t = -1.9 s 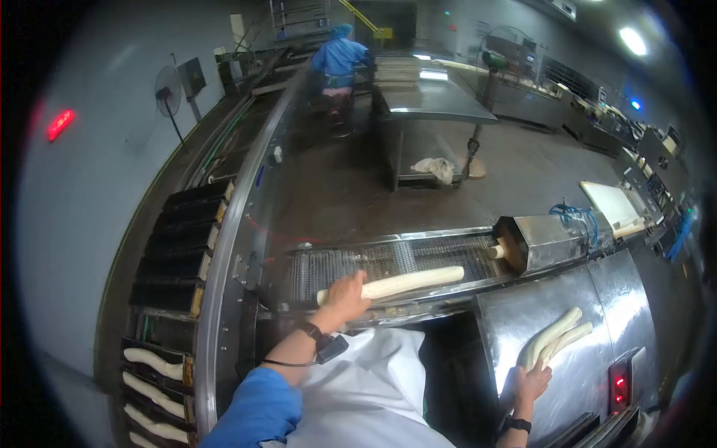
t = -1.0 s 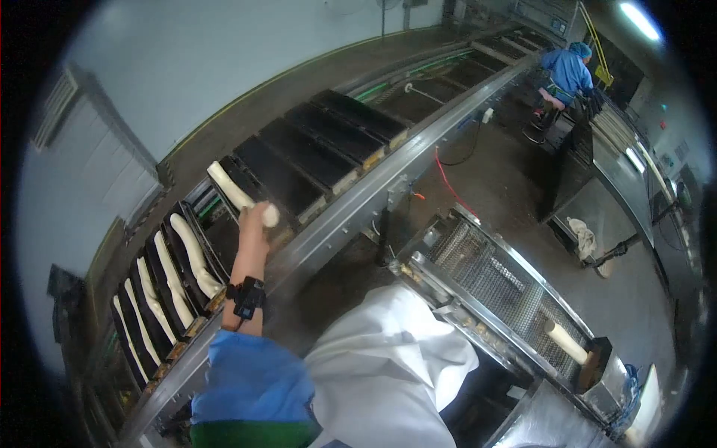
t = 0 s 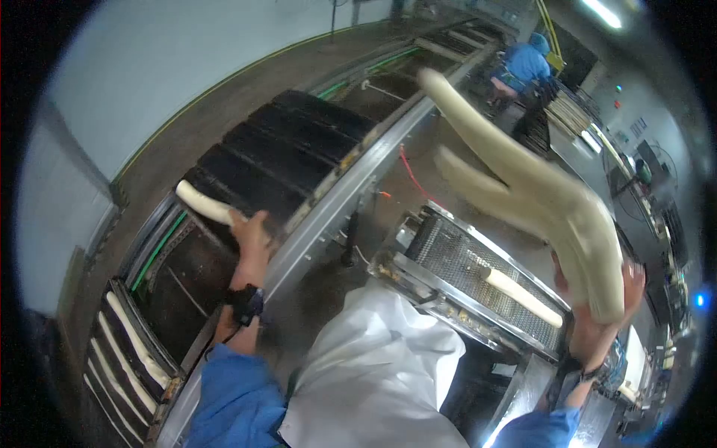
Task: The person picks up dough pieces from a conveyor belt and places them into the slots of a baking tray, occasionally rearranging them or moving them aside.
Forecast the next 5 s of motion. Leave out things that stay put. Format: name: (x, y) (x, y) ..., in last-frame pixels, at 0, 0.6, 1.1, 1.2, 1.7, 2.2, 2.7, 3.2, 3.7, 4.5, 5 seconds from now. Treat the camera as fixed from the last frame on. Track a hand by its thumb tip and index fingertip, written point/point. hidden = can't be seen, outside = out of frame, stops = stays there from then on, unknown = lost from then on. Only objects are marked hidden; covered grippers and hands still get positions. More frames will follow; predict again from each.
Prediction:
pair of long dough pieces: (538, 196) (247, 145) stops
long dough piece: (523, 297) (492, 278) (469, 269) (459, 234) (333, 108) (298, 141) (298, 141) (298, 141) (216, 226) (183, 339) (183, 339)
long dough piece: hidden (523, 295) (523, 295) (523, 295) (523, 295) (532, 300) (504, 295) (242, 190) (203, 310) stops
long dough piece: hidden hidden hidden hidden hidden hidden hidden hidden (518, 314) (536, 308) (529, 310)
black slotted baking tray: (278, 168) (263, 134) (258, 130) (251, 135) (252, 140) (267, 146) (184, 317) stops
left hand: (266, 212)/(240, 211) (283, 202)/(256, 198) (287, 207)/(258, 200) (287, 206)/(257, 200) (281, 206)/(252, 202) (254, 222)/(223, 210) (226, 218)/(214, 217) (257, 235)/(246, 217) (246, 246)/(239, 222) (205, 275)/(187, 269) (250, 268)/(249, 253)
right hand: (637, 263)/(602, 233) (443, 252)/(450, 240) (436, 253)/(444, 240) (447, 222)/(454, 212) (422, 119)/(427, 106) (489, 291)/(502, 276) (476, 286)/(488, 274) (502, 205)/(461, 141) (431, 277)/(428, 256) (509, 295)/(519, 287) (506, 300)/(517, 292)

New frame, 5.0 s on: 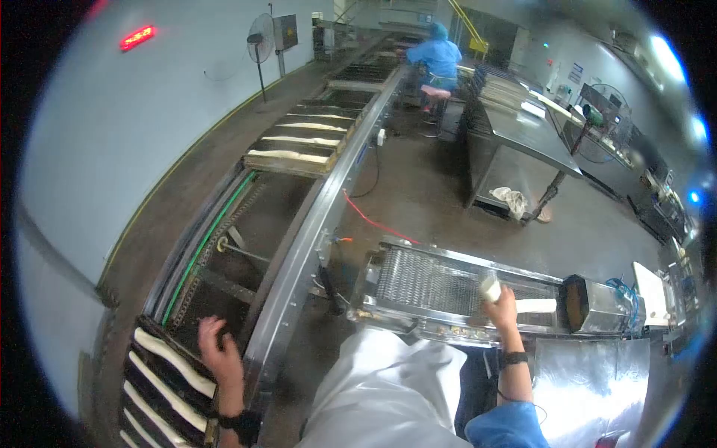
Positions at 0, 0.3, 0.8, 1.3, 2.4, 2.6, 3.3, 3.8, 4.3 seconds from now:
long dough piece: (514, 302) (552, 337) (594, 380) stops
long dough piece: hidden hidden (585, 294) (585, 294) (522, 292) (531, 293) (579, 380) stops
left hand: (226, 338)/(221, 324) (302, 297)/(310, 288) (319, 268)/(326, 251) (333, 253)/(331, 235) (318, 260)/(320, 246) (318, 259)/(321, 247) (313, 259)/(318, 245) (315, 261)/(319, 248) (310, 261)/(313, 251)
right hand: (489, 301)/(497, 291) (568, 356)/(567, 350) (538, 400)/(563, 395) (541, 374)/(569, 362) (474, 295)/(473, 281) (493, 303)/(501, 284) (576, 410)/(580, 418) (566, 408)/(575, 412) (577, 400)/(582, 396)

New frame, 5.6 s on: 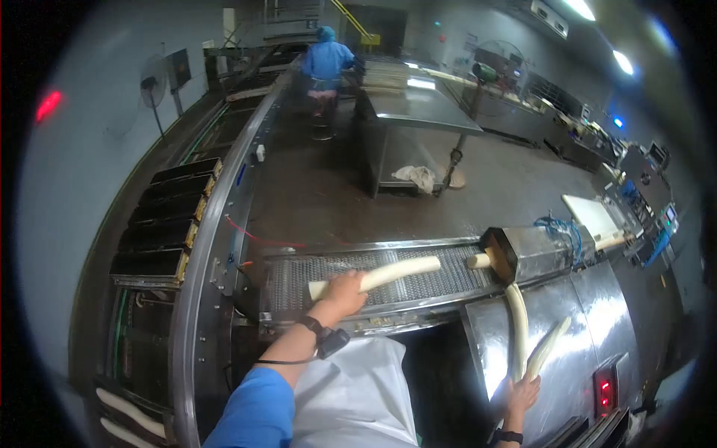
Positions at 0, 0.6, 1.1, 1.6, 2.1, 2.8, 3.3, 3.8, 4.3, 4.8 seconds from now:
long dough piece: (546, 351) (538, 354) (536, 355) (423, 352) (144, 258) (120, 289) stops
long dough piece: (519, 335) (519, 333) (517, 332) (481, 334) (118, 250) (110, 319) stops
long dough piece: (375, 277) (220, 290) (111, 320) (107, 362) (95, 345) stops
long dough piece: (478, 261) (478, 261) (478, 261) (478, 261) (478, 261) (366, 272) (203, 183) (151, 246) stops
long dough piece: hidden hidden hidden hidden hidden (436, 282) (421, 281) (406, 279) (386, 270) (126, 203)
black slotted baking tray: (168, 221) (168, 221) (168, 221) (168, 221) (131, 300) (137, 285) stops
left hand: (365, 294)/(365, 276) (258, 286)/(263, 285) (138, 320)/(135, 321) (136, 353)/(132, 358) (151, 349)/(135, 347) (155, 333)/(137, 333) stops
right hand: (510, 382)/(532, 369) (508, 381)/(528, 371) (506, 375)/(523, 374) (493, 349)/(521, 321) (192, 249)/(207, 188) (312, 295)/(311, 279) (191, 166)/(206, 134) (367, 282)/(358, 252) (378, 255)/(383, 241) (212, 139)/(228, 105)

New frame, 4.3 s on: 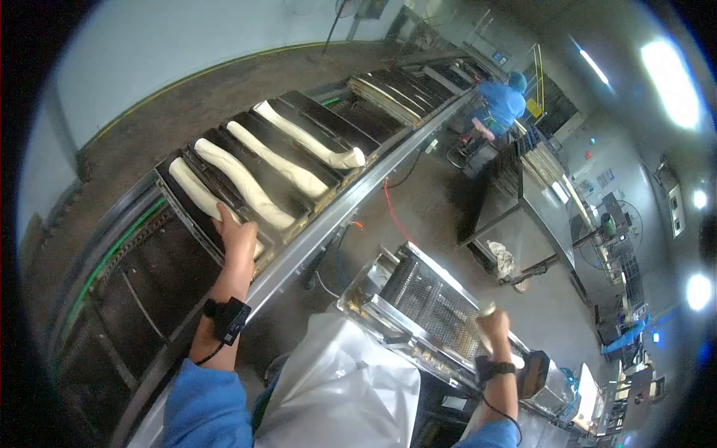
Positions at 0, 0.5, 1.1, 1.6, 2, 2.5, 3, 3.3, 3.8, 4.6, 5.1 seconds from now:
long dough piece: (308, 141) (308, 141) (308, 141) (299, 155) (287, 144) (311, 132) (363, 158) (363, 158) hidden hidden hidden
long dough piece: (494, 334) (409, 111) (394, 132) (394, 132) (394, 132) (394, 132) (394, 132) (394, 132) hidden hidden hidden
long dough piece: hidden hidden (554, 343) (554, 343) (554, 343) (557, 288) (569, 263) (574, 333) (616, 362) (640, 350) (640, 350)
black slotted baking tray: (270, 168) (274, 165) (312, 181) (312, 181) (312, 181) (312, 181) (312, 181) (312, 181) hidden hidden hidden
left hand: (250, 224)/(219, 204) (246, 226)/(216, 201) (263, 237)/(248, 193) (388, 165)/(363, 153) (352, 182)/(353, 140) (362, 142)/(342, 126) (456, 183)/(463, 180) (483, 185)/(484, 179) (503, 181)/(503, 176) (508, 183)/(509, 176) (510, 182)/(511, 176)
right hand: (484, 315)/(494, 307) (542, 172)/(544, 148) (508, 329)/(520, 320) (528, 324)/(542, 309) (535, 307)/(550, 290) (537, 278)/(542, 267) (566, 264)/(568, 260) (590, 359)/(591, 364) (596, 391)/(603, 390) (591, 320)/(598, 322) (578, 276)/(578, 273)

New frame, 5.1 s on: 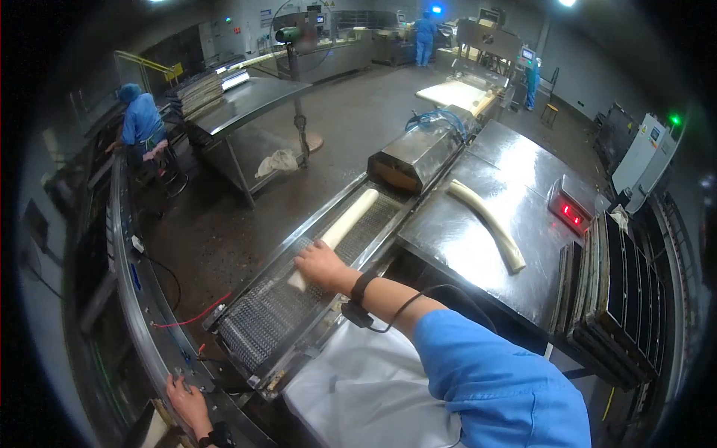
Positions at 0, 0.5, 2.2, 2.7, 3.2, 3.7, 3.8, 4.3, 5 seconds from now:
long dough piece: (492, 223) (492, 223) (492, 223) (492, 223) (492, 223) (492, 223) (492, 223) (467, 229) hidden
long dough piece: (334, 237) (434, 227) (472, 221) (472, 221) (472, 221) (472, 221) (472, 221) (458, 234) hidden
long dough piece: hidden (383, 193) (421, 227) (458, 230) (458, 230) (458, 230) (458, 230) (450, 241) (103, 392)
black slotted baking tray: hidden hidden hidden (159, 350) (159, 350) (122, 386) (118, 381) (119, 367) (119, 367)
left hand: (187, 389)/(178, 379) (187, 390)/(179, 381) (188, 390)/(181, 382) (200, 409)/(187, 399) unknown
right hand: (308, 269)/(303, 264) (475, 240)/(491, 235) (474, 244)/(473, 244) (500, 257)/(520, 240) unknown

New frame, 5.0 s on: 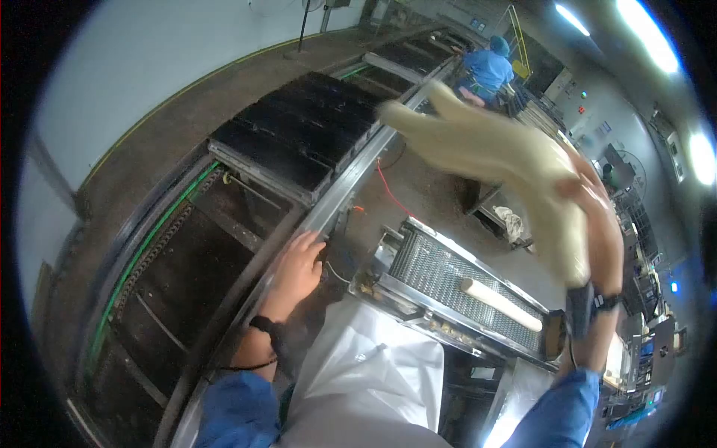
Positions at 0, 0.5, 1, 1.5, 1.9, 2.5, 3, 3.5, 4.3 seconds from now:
long dough piece: (493, 125) (254, 156) (254, 156) (254, 156) (254, 156) hidden hidden hidden hidden
long dough piece: (504, 151) (199, 217) (199, 217) (199, 217) (199, 217) (199, 217) (199, 217) (199, 217) hidden
long dough piece: (499, 165) (242, 179) (242, 179) (242, 179) (166, 268) (145, 318) (145, 318) (145, 318) hidden
long dough piece: (501, 304) (489, 293) (484, 192) (257, 160) (257, 160) (257, 160) (257, 160) (257, 160) hidden
long dough piece: hidden hidden hidden hidden (524, 319) (455, 240) (171, 249) stops
left hand: (318, 262)/(322, 245) (315, 263)/(317, 247) (314, 263)/(317, 247) (311, 272)/(311, 256) (212, 286)/(200, 267) (205, 284)/(194, 270) (254, 278)/(250, 260) (325, 253)/(336, 243) (360, 208)/(364, 200)
right hand: (567, 186)/(545, 160) (436, 270)/(443, 255) (505, 160)/(506, 153) (459, 227)/(464, 199) (493, 312)/(501, 298) (542, 214)/(534, 188) (444, 264)/(442, 228) (499, 312)/(517, 303) (521, 322)/(538, 303)

